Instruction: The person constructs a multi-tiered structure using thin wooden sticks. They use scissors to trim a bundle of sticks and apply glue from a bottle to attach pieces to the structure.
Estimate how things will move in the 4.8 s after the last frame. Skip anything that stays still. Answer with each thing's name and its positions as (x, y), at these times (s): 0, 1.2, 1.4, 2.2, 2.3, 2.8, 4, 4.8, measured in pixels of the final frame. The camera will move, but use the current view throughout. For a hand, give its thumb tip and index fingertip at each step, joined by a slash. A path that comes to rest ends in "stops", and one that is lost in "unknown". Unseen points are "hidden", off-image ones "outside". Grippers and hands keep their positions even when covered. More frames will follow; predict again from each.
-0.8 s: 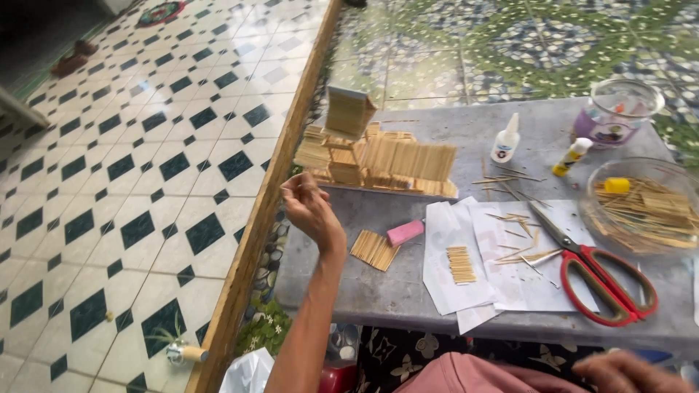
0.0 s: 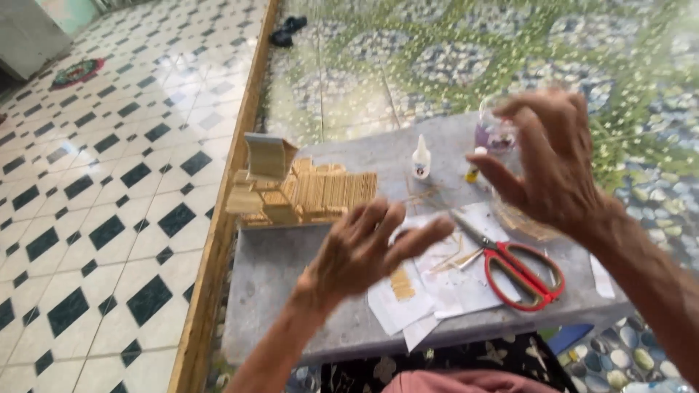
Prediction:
left hand: (434, 232)/(439, 224) (335, 240)/(327, 241) (233, 293)/(192, 279) (227, 267)/(217, 259) (224, 254)/(215, 248) (233, 229)/(229, 227) (300, 254)/(272, 239) (261, 222)/(240, 219)
right hand: (474, 161)/(496, 119) (487, 238)/(514, 173) unknown

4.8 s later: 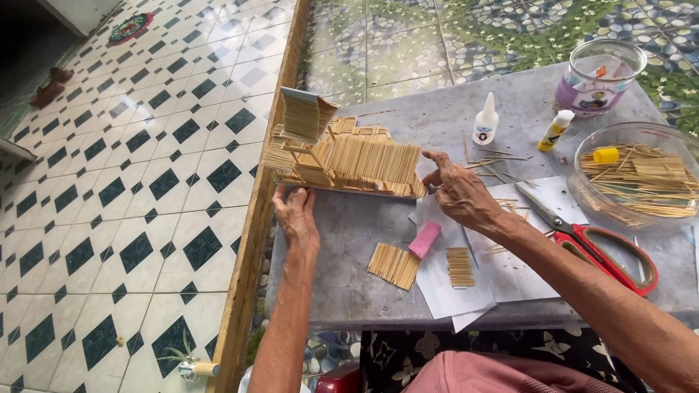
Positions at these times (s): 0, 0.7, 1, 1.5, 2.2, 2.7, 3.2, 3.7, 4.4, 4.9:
wooden stick house model: (345, 159) (333, 159) (333, 156) (331, 157) (336, 172) (343, 170) (341, 171) (341, 174) (353, 171) (350, 171)
left hand: (304, 190)/(283, 185) (301, 185)/(278, 178) (305, 193)/(281, 180) (303, 186)/(279, 175) (290, 164)/(277, 156) (288, 153)/(291, 146) (309, 253)/(283, 221) (311, 251)/(295, 243) (285, 232)/(278, 220) (279, 224)/(269, 216)
right hand: (445, 192)/(424, 156) (427, 206)/(399, 164) (420, 163)/(402, 137) (398, 141)/(383, 115) (401, 182)/(388, 147) (409, 200)/(398, 163) (414, 140)/(401, 115) (409, 145)/(395, 117) (433, 181)/(421, 148) (430, 193)/(418, 159)

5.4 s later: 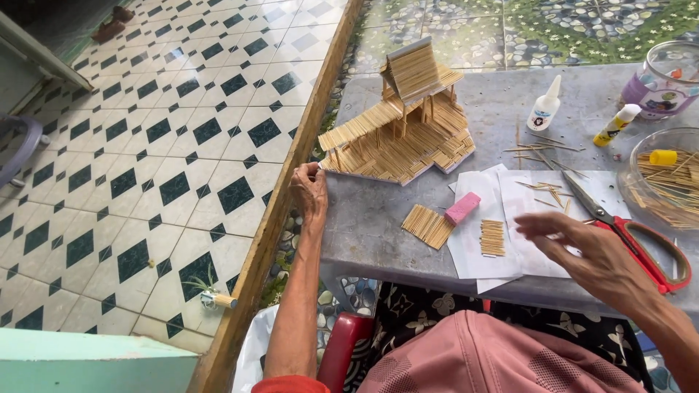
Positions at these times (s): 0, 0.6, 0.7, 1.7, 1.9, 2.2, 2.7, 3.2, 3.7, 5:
left hand: (319, 170)/(319, 166) (317, 173)/(319, 162) (318, 172)/(319, 162) (311, 170)/(312, 177) (311, 171)/(314, 174) (312, 172)/(313, 179) (310, 161)/(320, 179) (304, 158)/(310, 167) (308, 167)/(310, 168) (309, 169)/(311, 168)
right hand: (533, 240)/(516, 223) (578, 301)/(551, 279) (556, 320)/(526, 302) (514, 339)/(512, 346) (513, 340)/(511, 345) (514, 338)/(504, 342) (509, 339)/(503, 347) (523, 302)/(521, 302) (462, 222)/(468, 204) (421, 248)/(433, 215)

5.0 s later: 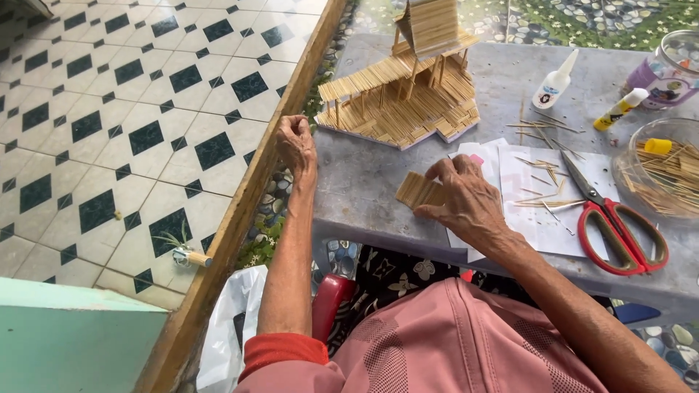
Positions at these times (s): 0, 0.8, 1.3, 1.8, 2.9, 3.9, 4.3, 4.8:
flat panel of glued sticks: (421, 193) (514, 209) (538, 204) (534, 193) (536, 158) (521, 162) (515, 159) (528, 170)
red-handled scissors: (596, 200) (596, 200) (598, 202) (617, 203) (566, 250) (559, 246) (565, 246) (554, 246)
left hand: (303, 122)/(305, 120) (531, 225)/(523, 203) (555, 211)/(551, 205) (553, 199)/(552, 192) (566, 168)/(556, 158) (544, 169)/(537, 164) (537, 166)/(537, 158) (552, 175)/(543, 170)
right hand: (417, 212)/(433, 179) (541, 203)/(533, 193) (617, 255)/(634, 216) (643, 258)/(637, 242) (592, 311)/(573, 256) (564, 290)/(551, 251) (567, 290)/(557, 253) (559, 303)/(565, 251)

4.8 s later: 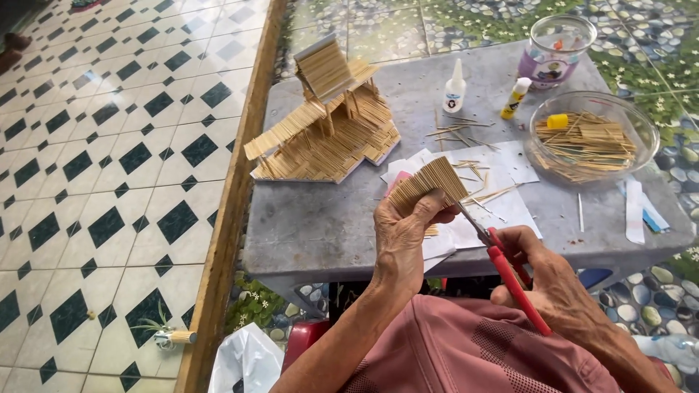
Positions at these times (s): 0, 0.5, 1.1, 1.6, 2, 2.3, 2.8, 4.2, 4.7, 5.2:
flat panel of glued sticks: (427, 188) (446, 194) (446, 193) (447, 194) (445, 195) (442, 196) (437, 200) (403, 200) (357, 218) (356, 215)
red-handled scissors: (488, 241) (491, 240) (490, 241) (491, 239) (490, 241) (489, 240) (488, 241) (521, 226) (506, 232) (484, 250)
narrow strip of glued sticks: hidden hidden hidden hidden hidden hidden hidden (483, 184) (464, 194) (440, 212)
left hand: (442, 191)/(438, 185) (459, 198)/(459, 189) (460, 199)/(461, 189) (459, 200)/(460, 189) (459, 200)/(459, 189) (455, 201)/(455, 190) (455, 202)/(452, 194) (406, 210)/(404, 193) (357, 200)/(352, 182) (429, 200)/(426, 202)
right hand: (499, 298)/(493, 246) (496, 298)/(493, 247) (490, 295)/(496, 250) (484, 286)/(497, 249) (484, 284)/(499, 253) (481, 280)/(499, 259) (482, 282)/(501, 262) (509, 251)/(541, 246) (505, 258)/(529, 246) (488, 277)/(505, 251)

